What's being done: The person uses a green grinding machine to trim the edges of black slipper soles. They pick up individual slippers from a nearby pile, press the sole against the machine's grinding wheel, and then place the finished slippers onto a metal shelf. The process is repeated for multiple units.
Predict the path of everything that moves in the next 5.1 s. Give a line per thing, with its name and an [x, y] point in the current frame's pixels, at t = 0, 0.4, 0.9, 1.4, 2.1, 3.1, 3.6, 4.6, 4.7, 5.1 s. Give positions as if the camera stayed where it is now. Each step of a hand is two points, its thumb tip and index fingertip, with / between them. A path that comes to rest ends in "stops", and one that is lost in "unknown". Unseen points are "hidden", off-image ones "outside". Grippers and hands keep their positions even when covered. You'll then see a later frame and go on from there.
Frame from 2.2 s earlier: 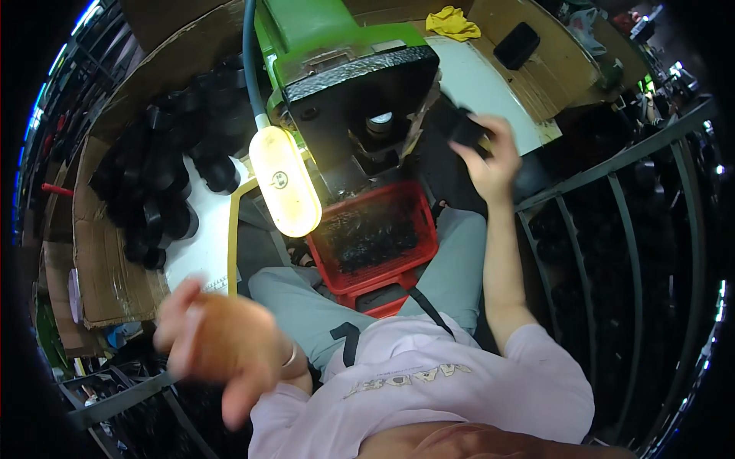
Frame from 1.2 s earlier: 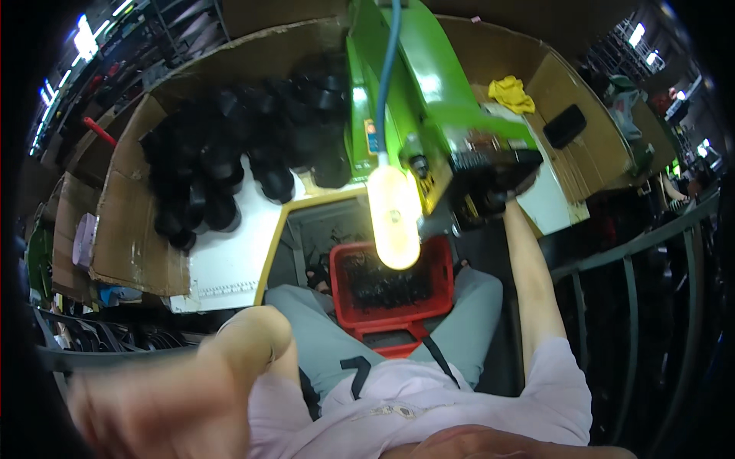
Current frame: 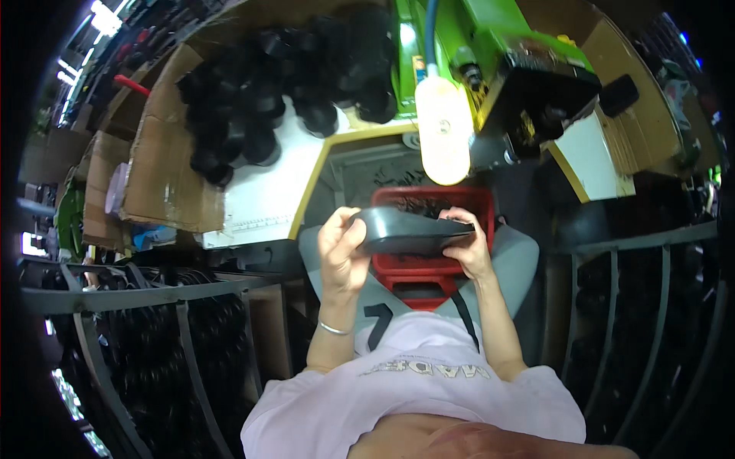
black slipper sole: [408, 232] [463, 225] [484, 224] [494, 198] [440, 209] [442, 210] [467, 224] [438, 206] [428, 210] [502, 183]
left hand: [348, 229]/[349, 216] [471, 225]/[467, 206] [472, 228]/[460, 202] [460, 223]/[446, 193] [386, 239]/[370, 210] [440, 213]/[432, 201] [463, 208]/[455, 193] [370, 217]/[366, 195] [363, 218]/[356, 198] [460, 199]/[441, 188]
right hand: [444, 251]/[455, 211] [432, 277]/[433, 250] [510, 258]/[516, 241] [546, 191]/[552, 171] [495, 200]/[509, 176] [455, 209]/[469, 192] [493, 261]/[495, 240] [501, 197]/[514, 165] [487, 203]/[504, 169] [552, 186]/[566, 157]

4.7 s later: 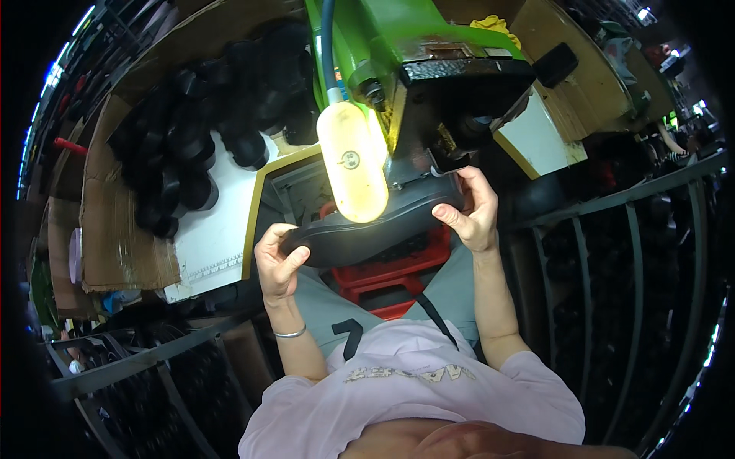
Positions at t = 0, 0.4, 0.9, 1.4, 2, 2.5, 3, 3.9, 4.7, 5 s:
black slipper sole: [373, 227] [447, 185] [404, 204] [368, 229] [384, 211] [365, 249] [528, 86] hidden hidden hidden
black slipper sole: hidden hidden hidden hidden hidden hidden hidden [340, 251] [420, 239] [455, 208]
left hand: [311, 246]/[299, 227] [405, 210]/[383, 202] [353, 215]/[338, 215] [321, 242]/[305, 247] [380, 231]/[350, 210] [354, 254]/[338, 246] [306, 149]/[293, 127] [304, 270]/[279, 238] [412, 238]/[400, 217] [424, 225]/[409, 201]
right hand: [434, 210]/[447, 170] [502, 179]/[514, 144] [463, 197]/[477, 156] [421, 217]/[439, 177] [424, 217]/[441, 180] [376, 239]/[406, 194] [533, 141]/[544, 128] [422, 252]/[420, 214] [438, 283]/[435, 258] [514, 195]/[521, 175]

